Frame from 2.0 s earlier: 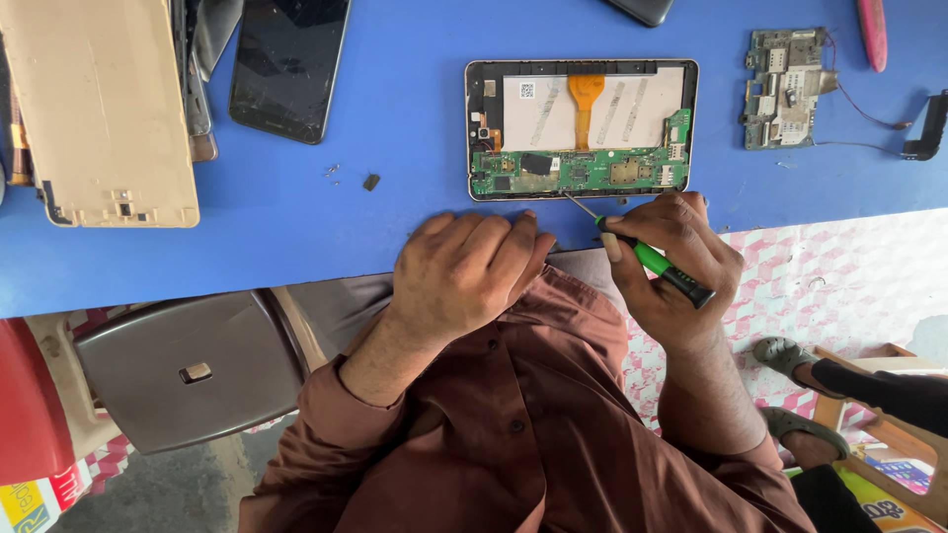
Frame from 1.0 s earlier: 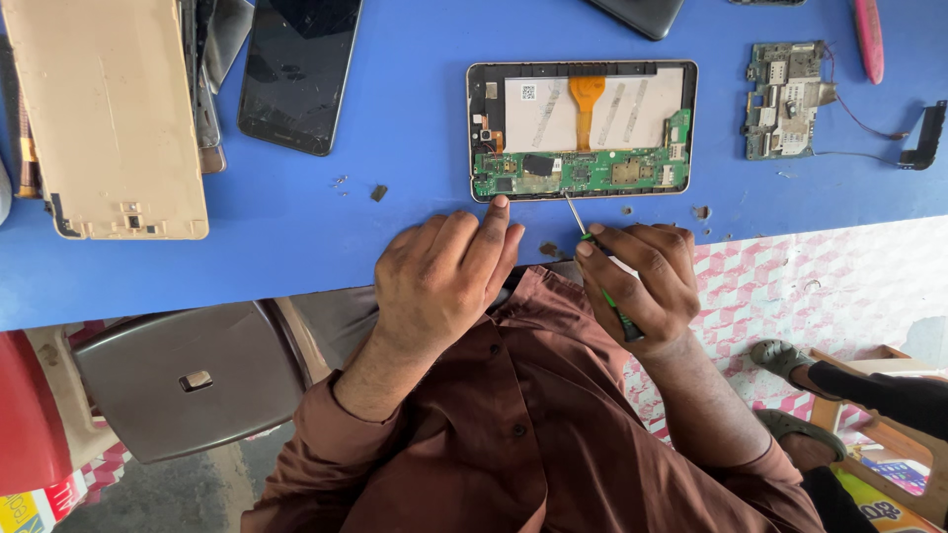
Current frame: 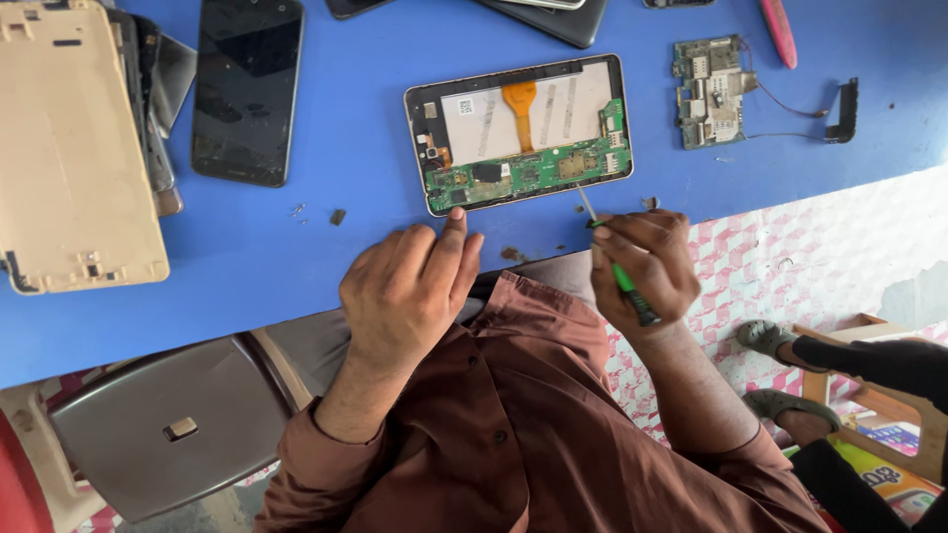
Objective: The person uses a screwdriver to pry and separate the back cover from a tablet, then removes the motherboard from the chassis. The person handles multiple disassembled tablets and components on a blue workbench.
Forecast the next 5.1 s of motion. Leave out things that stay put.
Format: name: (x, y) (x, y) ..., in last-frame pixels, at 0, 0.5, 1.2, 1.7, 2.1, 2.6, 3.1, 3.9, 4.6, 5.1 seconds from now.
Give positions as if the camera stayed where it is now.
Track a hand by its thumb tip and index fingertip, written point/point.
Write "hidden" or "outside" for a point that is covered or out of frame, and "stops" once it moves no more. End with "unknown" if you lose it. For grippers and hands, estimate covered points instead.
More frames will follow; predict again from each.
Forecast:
green and black screwdriver: (621, 274) (659, 257) (624, 247) (628, 261) (614, 266) (618, 267) (648, 260) (678, 246) (533, 287) (509, 267)
long green motherboard: (530, 172) (530, 172) (535, 168) (542, 162) (557, 155) (559, 163) (554, 172) (563, 153) (560, 152) (556, 148)
left hand: (479, 234)/(456, 216) (480, 232)/(457, 218) (482, 235)/(462, 218) (471, 232)/(444, 217) (506, 243)/(454, 163) (530, 205)/(511, 118) (522, 204)/(515, 122) (517, 197)/(509, 106) (523, 176)/(501, 101) (525, 172)/(509, 103)
right hand: (598, 229)/(603, 230) (633, 217)/(640, 217) (613, 224)/(602, 223) (599, 232)/(609, 228) (582, 238)/(593, 235) (584, 229)/(597, 229) (615, 229)/(626, 219) (648, 221)/(658, 202) (496, 267)/(494, 253) (475, 249)/(462, 228)

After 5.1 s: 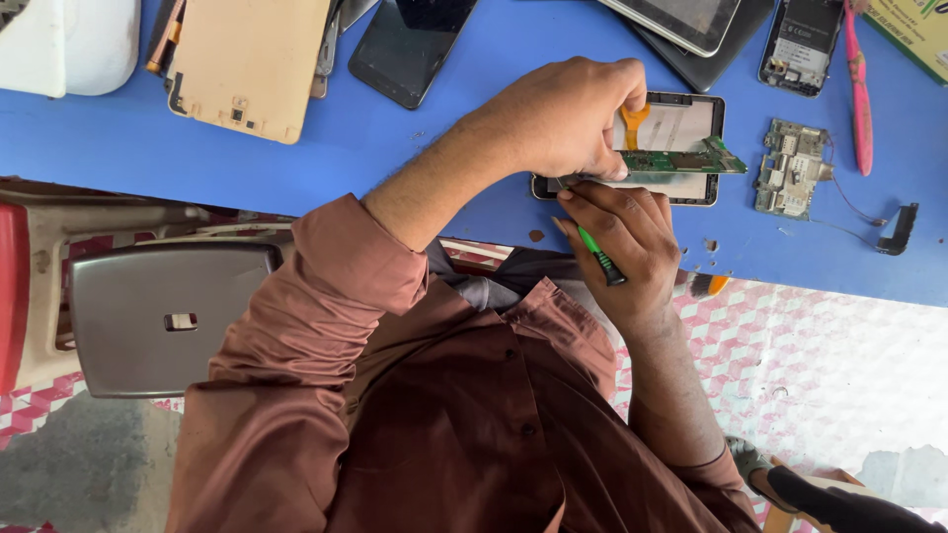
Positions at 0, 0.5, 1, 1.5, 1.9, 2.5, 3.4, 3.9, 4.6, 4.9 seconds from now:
green and black screwdriver: (590, 243) (614, 266) (750, 252) (651, 176) (651, 183) (650, 189) (625, 265) (603, 236) (588, 231) (589, 219)
long green motherboard: (652, 161) (650, 163) (595, 176) (595, 176) (595, 176) (595, 176) (649, 160) (653, 130) (646, 123) (646, 125)
left hand: (617, 174)/(625, 111) (615, 174)/(624, 111) (614, 210)/(618, 182) (548, 213)/(525, 171) (559, 216)/(538, 176) (562, 208)/(538, 178) (571, 186)/(555, 146) (561, 142)/(551, 132) (557, 136)/(546, 126) (556, 139)/(547, 124)
right hand: (560, 221)/(565, 194) (588, 241)/(593, 218) (705, 222)/(724, 207) (610, 176)/(617, 158) (609, 180)/(623, 163) (611, 186)/(622, 169) (593, 245)/(606, 224) (579, 216)/(587, 196) (568, 212)/(576, 191) (571, 203)/(576, 182)

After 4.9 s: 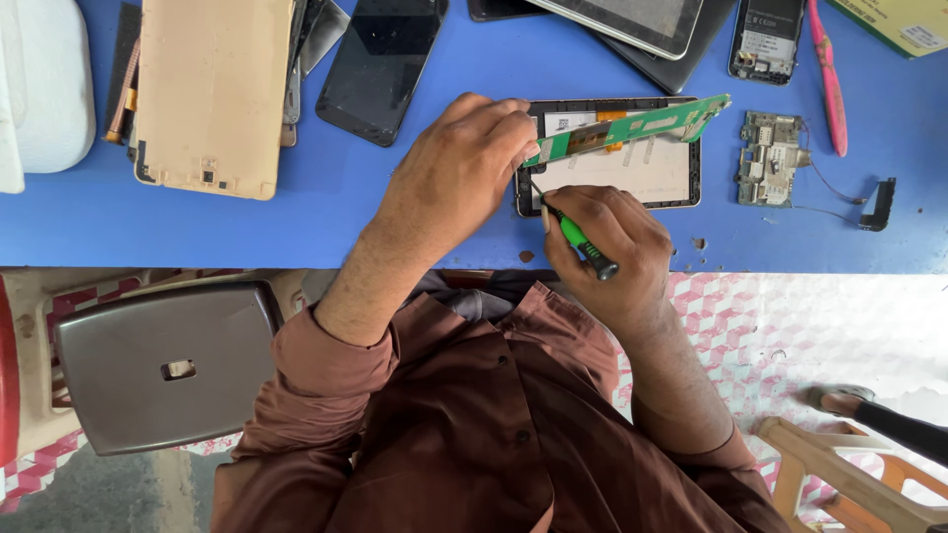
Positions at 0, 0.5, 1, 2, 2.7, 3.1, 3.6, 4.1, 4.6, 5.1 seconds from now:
green and black screwdriver: (572, 231) (570, 238) (568, 247) (577, 247) (582, 246) (643, 279) (654, 155) (611, 134) stops
long green motherboard: (622, 130) (621, 125) (622, 123) (617, 121) (617, 119) (621, 155) (574, 172) stops
left hand: (531, 149)/(521, 134) (532, 140)/(515, 134) (524, 132)/(518, 126) (520, 130)/(520, 117) (529, 135)/(519, 125) (528, 178)/(528, 169) (538, 226)/(524, 190) (547, 245)/(514, 139) (542, 238)/(510, 140) (542, 237)/(510, 140)
right hand: (552, 215)/(555, 195) (551, 218)/(555, 194) (547, 217)/(551, 200) (559, 215)/(560, 196) (562, 218)/(562, 201) (628, 250)/(623, 244) (608, 154)/(631, 123) (575, 144)/(596, 103) (574, 134)/(596, 100) (573, 133)/(594, 102)

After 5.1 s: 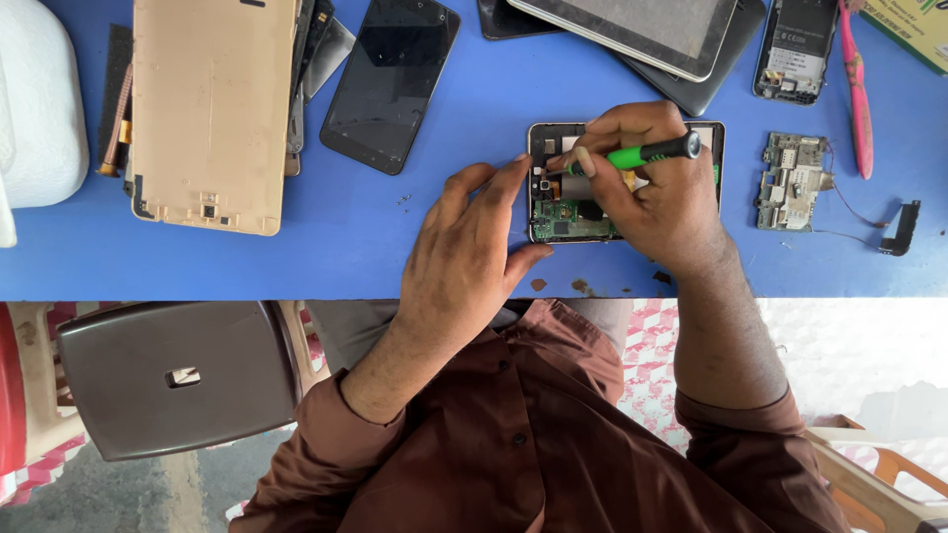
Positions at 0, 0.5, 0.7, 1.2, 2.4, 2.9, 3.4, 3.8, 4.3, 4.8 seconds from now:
green and black screwdriver: (628, 157) (618, 167) (594, 174) (594, 101) (571, 77) (600, 110) (593, 124) (571, 201) (610, 151) (601, 91)
open tablet chassis: (624, 182) (624, 183) (624, 182) (618, 185) (605, 171) (610, 163) (611, 164) (618, 165) (618, 180) (612, 180)
right hand: (585, 152)/(609, 124) (572, 160)/(600, 139) (559, 171)/(585, 150) (554, 123)/(581, 113) (548, 99)/(565, 44) (566, 125)/(599, 85) (551, 138)/(599, 98) (536, 211)/(567, 175) (571, 150)/(598, 136) (570, 103)/(599, 91)

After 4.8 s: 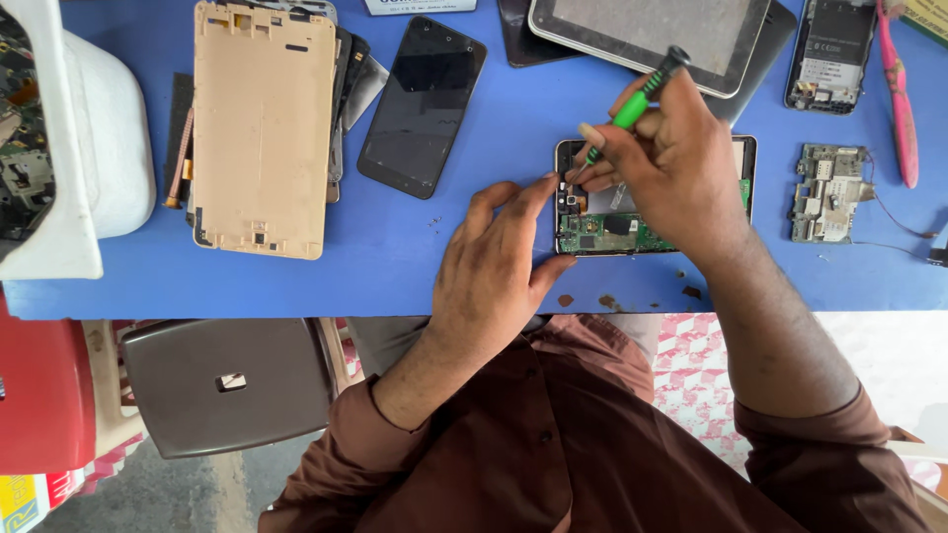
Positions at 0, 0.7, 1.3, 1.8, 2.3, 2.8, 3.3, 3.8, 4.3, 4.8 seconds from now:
green and black screwdriver: (628, 113) (615, 110) (617, 166) (609, 95) (633, 120) (650, 142) (649, 141) (648, 141) (629, 156) (622, 98)
right hand: (597, 125)/(627, 113) (587, 127)/(616, 117) (577, 171)/(609, 146) (578, 110)/(602, 99) (604, 125)/(629, 112) (620, 146)/(642, 132) (619, 141)/(642, 127) (618, 144)/(643, 128) (593, 153)/(615, 141) (589, 111)/(619, 95)

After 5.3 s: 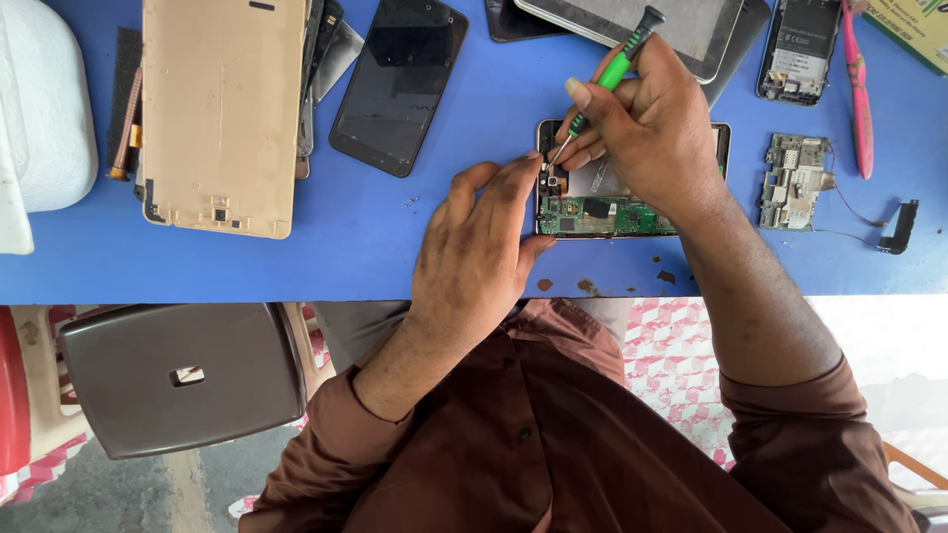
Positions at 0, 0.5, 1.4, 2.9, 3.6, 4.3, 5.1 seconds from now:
green and black screwdriver: (610, 74) (618, 78) (777, 134) (782, 234) (780, 234) (788, 218) (767, 168)
open tablet chassis: (622, 181) (627, 181) (638, 182) stops
left hand: (553, 246)/(532, 158) (552, 248)/(541, 171) (542, 188)/(535, 181) (556, 248)/(530, 231) (531, 191)/(544, 169) (548, 179)/(539, 180) (554, 170)/(544, 166)
right hand: (579, 84)/(603, 77) (587, 86)/(609, 72) (751, 124)/(757, 125) (771, 226)/(772, 215) (768, 227)/(769, 216) (768, 210)/(779, 189) (746, 161)/(757, 138)

